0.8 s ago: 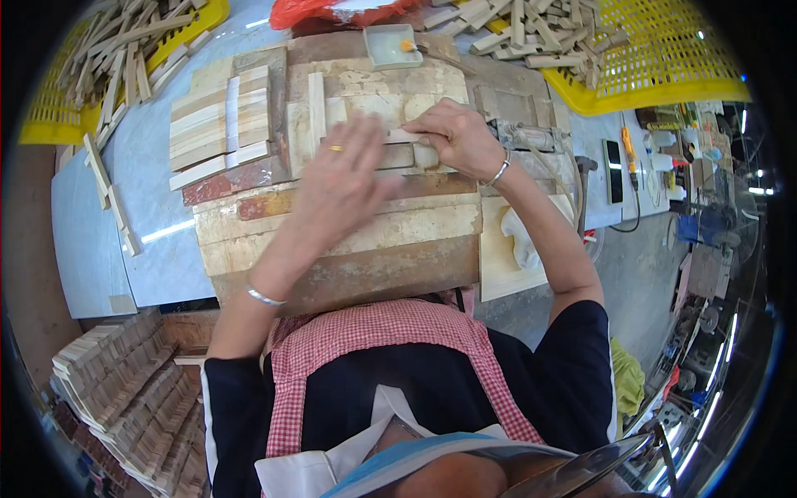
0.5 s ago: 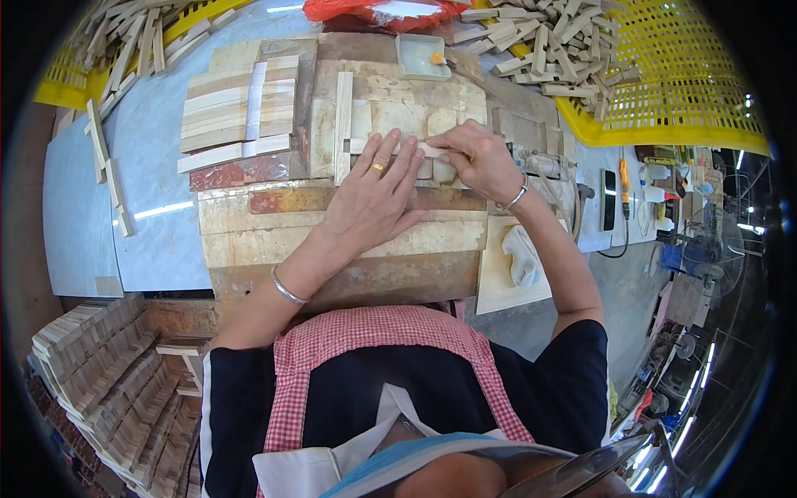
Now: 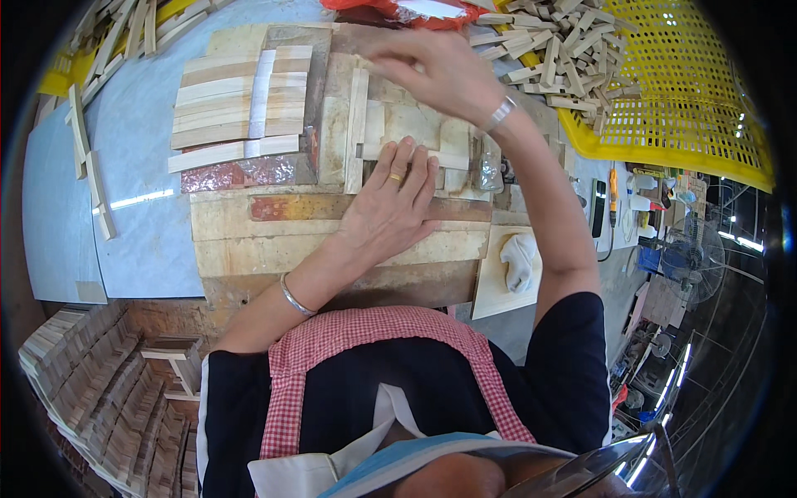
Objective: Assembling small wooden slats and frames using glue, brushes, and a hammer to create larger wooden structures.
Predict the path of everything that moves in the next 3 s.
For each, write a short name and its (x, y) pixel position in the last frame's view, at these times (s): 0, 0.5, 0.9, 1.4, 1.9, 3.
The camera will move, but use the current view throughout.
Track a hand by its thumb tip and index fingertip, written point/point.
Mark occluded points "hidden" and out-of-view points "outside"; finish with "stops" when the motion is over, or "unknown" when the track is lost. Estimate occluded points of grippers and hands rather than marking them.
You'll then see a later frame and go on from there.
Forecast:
long pale wooden slat: (247, 56) (245, 61) (455, 76) (464, 143) (460, 134) hidden
left hand: (434, 223)/(430, 162) (437, 229)/(440, 175) (433, 220)/(433, 162) (428, 215)/(431, 159) (443, 225)/(471, 180) (434, 219)/(459, 180)
right hand: (370, 75)/(366, 57) (238, 63)/(241, 51) (422, 35)/(430, 1) (459, 105)/(471, 88) (454, 105)/(466, 101) (420, 118)/(419, 97)

